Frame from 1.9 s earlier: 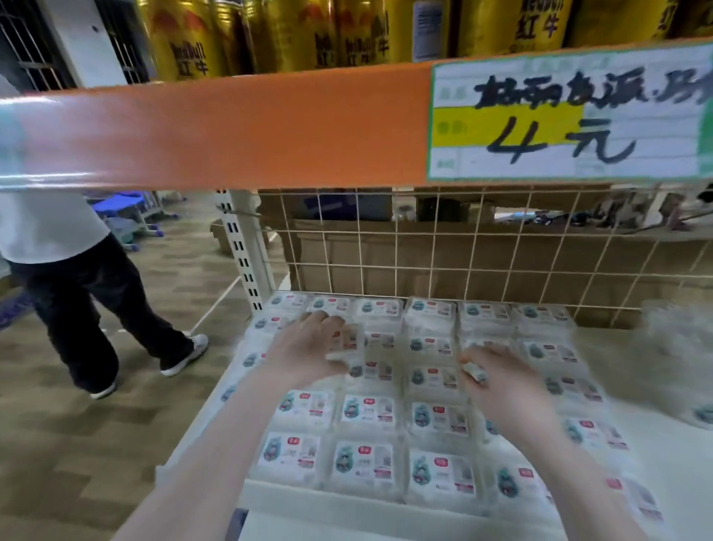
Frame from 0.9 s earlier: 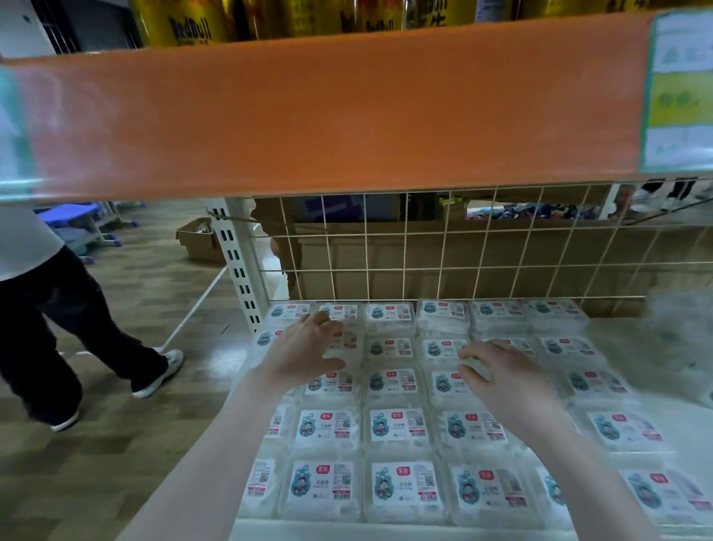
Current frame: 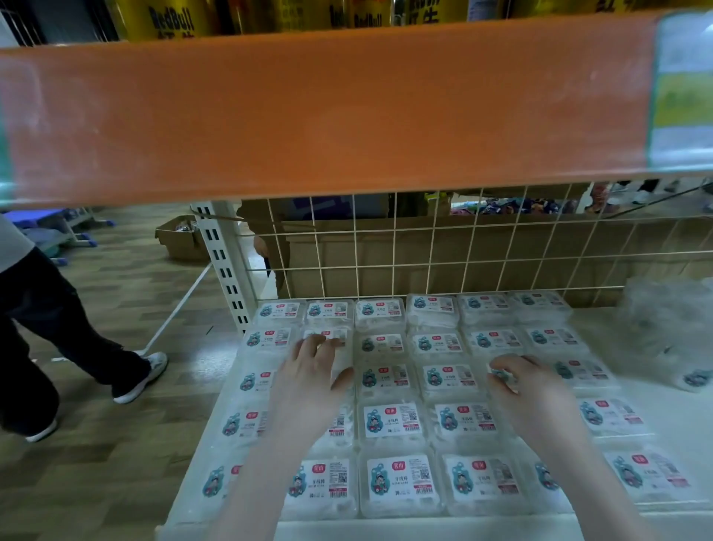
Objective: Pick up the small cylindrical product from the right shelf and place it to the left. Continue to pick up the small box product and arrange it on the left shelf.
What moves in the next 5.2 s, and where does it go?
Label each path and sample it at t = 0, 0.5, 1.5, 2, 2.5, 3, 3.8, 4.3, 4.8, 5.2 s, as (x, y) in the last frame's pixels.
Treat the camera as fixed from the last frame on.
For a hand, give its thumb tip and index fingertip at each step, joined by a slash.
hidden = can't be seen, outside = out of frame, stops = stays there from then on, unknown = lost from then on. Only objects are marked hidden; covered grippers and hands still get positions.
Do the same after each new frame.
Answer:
left hand: (353, 357)/(342, 329) (442, 397)/(414, 364) outside outside outside outside outside outside outside outside
right hand: (492, 379)/(492, 372) (626, 424)/(633, 408) outside outside outside outside outside outside outside outside

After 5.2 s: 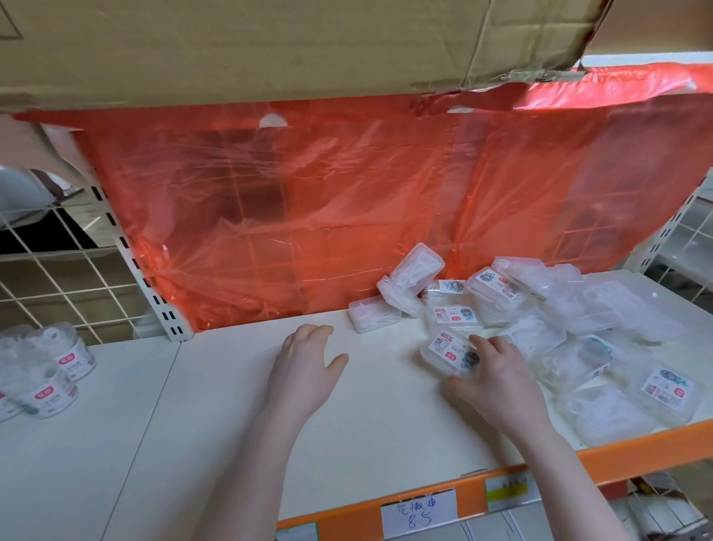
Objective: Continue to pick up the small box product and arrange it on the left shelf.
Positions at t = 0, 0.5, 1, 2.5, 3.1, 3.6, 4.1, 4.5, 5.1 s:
small clear floss pick box: (451, 352) (489, 357) (502, 361) (510, 379) (470, 383) (313, 415) outside outside outside
small clear floss pick box: (417, 269) (419, 265) (425, 266) (422, 325) (349, 361) (170, 449) outside outside outside
left hand: (342, 345)/(329, 318) (417, 274)/(408, 255) (441, 269)/(428, 243) (424, 335)/(438, 300) (376, 378)/(364, 332) (171, 478)/(172, 407) outside outside outside
right hand: (449, 379)/(467, 339) (487, 379)/(508, 333) (504, 384)/(520, 339) (510, 400)/(528, 350) (480, 416)/(487, 363) (316, 449)/(328, 389) outside outside outside

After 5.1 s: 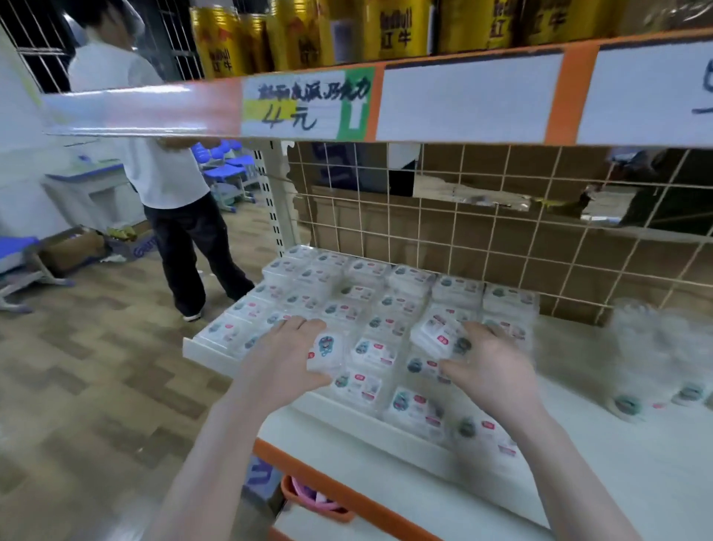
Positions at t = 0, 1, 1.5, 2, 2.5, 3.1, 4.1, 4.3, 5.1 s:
small clear floss pick box: (441, 334) (369, 309) (373, 313) (376, 316) (358, 286) stops
small clear floss pick box: (324, 350) (284, 312) (290, 310) (287, 315) (283, 315) (283, 314) (303, 310) (329, 317) (345, 324)
left hand: (335, 366)/(330, 310) (284, 322)/(301, 288) (295, 322)/(307, 285) (290, 326)/(302, 289) (286, 324)/(298, 285) (286, 323)/(299, 287) (311, 321)/(319, 282) (337, 326)/(336, 289) (365, 340)/(364, 304)
right hand: (442, 360)/(460, 323) (352, 308)/(387, 295) unknown

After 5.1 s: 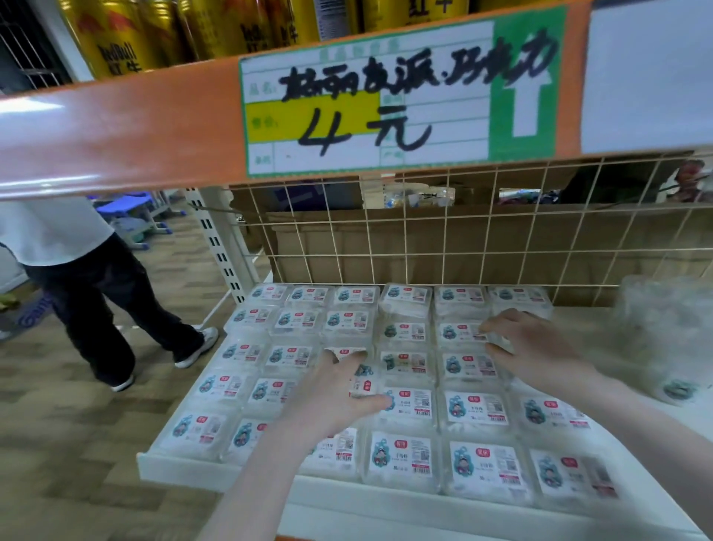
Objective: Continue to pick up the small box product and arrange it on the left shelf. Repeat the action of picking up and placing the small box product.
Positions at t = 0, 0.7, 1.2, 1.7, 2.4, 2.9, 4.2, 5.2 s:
small clear floss pick box: (359, 378) (377, 383) (402, 341) (406, 327) (403, 322) (402, 320) (402, 320) hidden
left hand: (393, 394)/(372, 345) (387, 403)/(372, 341) (432, 350)/(377, 325) (445, 325)/(384, 314) (435, 325)/(403, 307) (413, 362)/(382, 344) outside outside
right hand: (481, 335)/(474, 320) (485, 338)/(476, 326) (493, 333)/(484, 323) (511, 337)/(501, 330) (514, 337)/(502, 327) (522, 348)/(516, 329) outside outside

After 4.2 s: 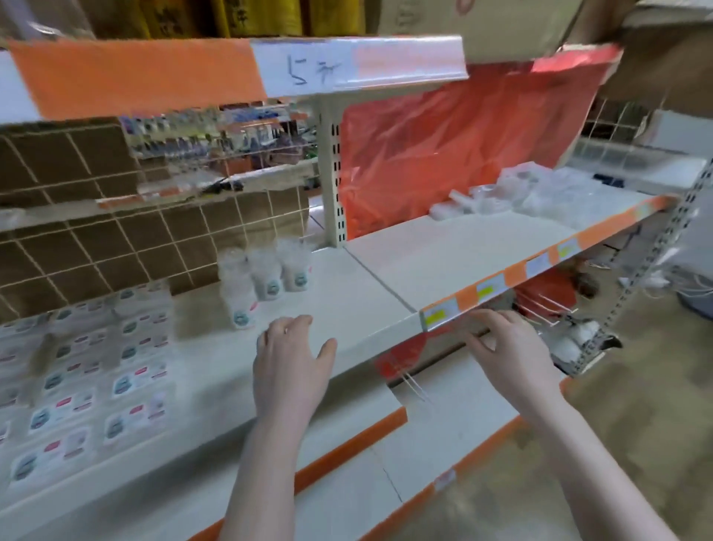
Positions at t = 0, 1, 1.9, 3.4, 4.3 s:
small clear floss pick box: (462, 201) (462, 201) (463, 201) (489, 216) (500, 213)
left hand: (328, 331)/(306, 308) (483, 215)/(465, 205) (462, 225)/(442, 221) (453, 221)/(436, 214) (462, 223)/(451, 209)
right hand: (468, 333)/(469, 312) (554, 223)/(552, 215) (478, 199)/(470, 188) (518, 225)/(503, 202) (524, 219)/(511, 199)

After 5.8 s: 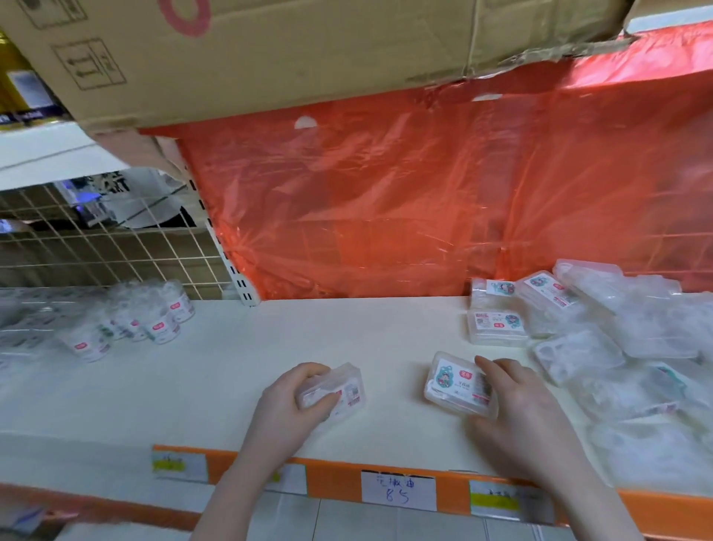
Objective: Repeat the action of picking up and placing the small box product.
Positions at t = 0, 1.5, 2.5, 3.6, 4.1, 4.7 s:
small clear floss pick box: (461, 386) (37, 384) outside (12, 314) stops
small clear floss pick box: (333, 394) outside outside outside outside outside
left hand: (335, 394)/(332, 377) outside outside outside outside outside
right hand: (484, 436)/(482, 377) (40, 404)/(56, 354) outside/(15, 307) (13, 322)/(25, 303) (6, 316)/(25, 301) (52, 339)/(62, 330)

